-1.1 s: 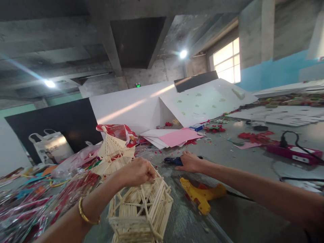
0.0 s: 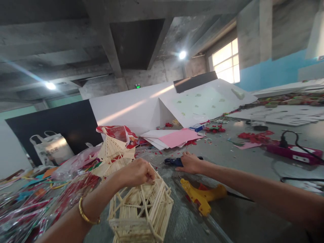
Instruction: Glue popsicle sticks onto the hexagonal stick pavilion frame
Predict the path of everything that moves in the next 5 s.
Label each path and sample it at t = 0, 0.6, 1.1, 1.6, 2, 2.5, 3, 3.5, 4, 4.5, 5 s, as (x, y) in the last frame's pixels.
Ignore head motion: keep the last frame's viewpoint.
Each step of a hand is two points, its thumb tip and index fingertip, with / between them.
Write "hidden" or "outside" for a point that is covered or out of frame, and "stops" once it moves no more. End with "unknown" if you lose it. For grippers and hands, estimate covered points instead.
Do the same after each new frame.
hexagonal stick pavilion frame: (141, 209) (141, 209) (141, 209) (141, 209) (140, 206) stops
left hand: (149, 181)/(152, 187) (147, 180)/(151, 187) (148, 180)/(149, 188) (149, 177)/(150, 184) (128, 182)/(133, 183) (131, 183)/(132, 189) (132, 182)/(134, 188) (133, 181)/(135, 186) (133, 180)/(135, 185) (133, 181)/(134, 185) (133, 183)/(135, 181)
right hand: (176, 170)/(183, 163) (175, 169)/(183, 164) (161, 167)/(163, 168) (158, 180)/(160, 182) (159, 177)/(159, 182) (158, 171)/(157, 174) unknown

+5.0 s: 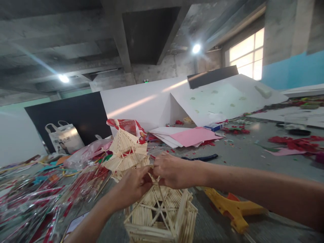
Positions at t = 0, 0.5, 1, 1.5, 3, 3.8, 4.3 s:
hexagonal stick pavilion frame: (159, 211) (159, 212) (159, 213) (158, 209) (155, 196) stops
left hand: (150, 184)/(153, 182) (153, 183)/(157, 179) (152, 182)/(155, 179) (151, 182)/(155, 178) (149, 175)/(156, 173) (150, 176)/(158, 179) (149, 184)/(158, 177)
right hand: (159, 182)/(160, 180) (166, 188)/(165, 193) (166, 189)/(166, 195) unknown

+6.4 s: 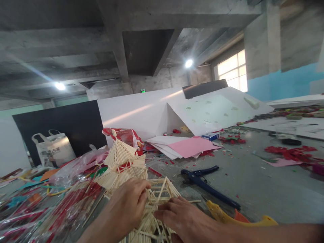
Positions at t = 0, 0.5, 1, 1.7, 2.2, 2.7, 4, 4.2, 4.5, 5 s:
hexagonal stick pavilion frame: (155, 223) (157, 227) (160, 217) (159, 212) (159, 213) (159, 216) stops
left hand: (147, 192)/(152, 192) (144, 207)/(147, 193) (156, 203)/(156, 195) (155, 202)/(157, 196) (154, 203)/(157, 195) (154, 207)/(155, 199) (154, 202)/(155, 197) (154, 203)/(156, 198) stops
right hand: (175, 241)/(156, 221) (177, 231)/(161, 231) (174, 207)/(163, 210) (165, 185)/(147, 196) (165, 188)/(149, 199) (163, 210)/(156, 200) (157, 204)/(157, 202) (157, 205)/(157, 202) (156, 203)/(157, 204) (156, 203)/(156, 203)

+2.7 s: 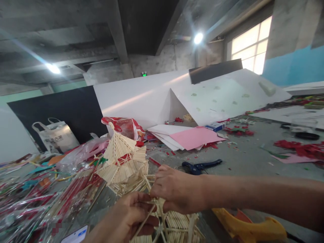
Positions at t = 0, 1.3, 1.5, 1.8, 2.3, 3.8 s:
left hand: (154, 214)/(155, 201) (154, 209)/(155, 201) (154, 211)/(156, 201) (153, 212)/(155, 201) (153, 211)/(155, 201) (159, 202)/(152, 203)
right hand: (164, 211)/(156, 201) (157, 206)/(158, 203) stops

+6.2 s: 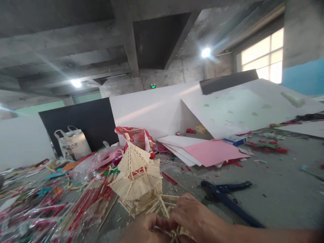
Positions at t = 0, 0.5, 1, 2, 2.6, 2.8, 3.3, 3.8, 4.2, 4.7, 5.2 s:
hexagonal stick pavilion frame: (170, 231) (170, 233) outside outside outside outside outside outside outside outside outside
right hand: (179, 235)/(171, 231) (181, 236)/(171, 232) (182, 239)/(173, 233) (181, 242)/(170, 235) outside/(170, 235) outside/(169, 235) (180, 240)/(170, 234) (177, 236)/(167, 235) (198, 227)/(180, 210) (207, 228)/outside (200, 222)/(195, 219)

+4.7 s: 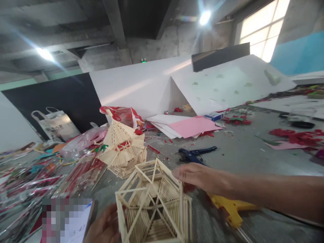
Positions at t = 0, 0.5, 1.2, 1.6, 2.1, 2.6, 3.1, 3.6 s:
hexagonal stick pavilion frame: (153, 206) (154, 201) (154, 194) stops
right hand: (172, 174)/(179, 188) (166, 170)/(165, 170) (160, 187)/(162, 186) (163, 190)/(156, 184) (163, 191)/(155, 184) (162, 192)/(154, 184) (162, 191)/(155, 182) (159, 177)/(155, 182)

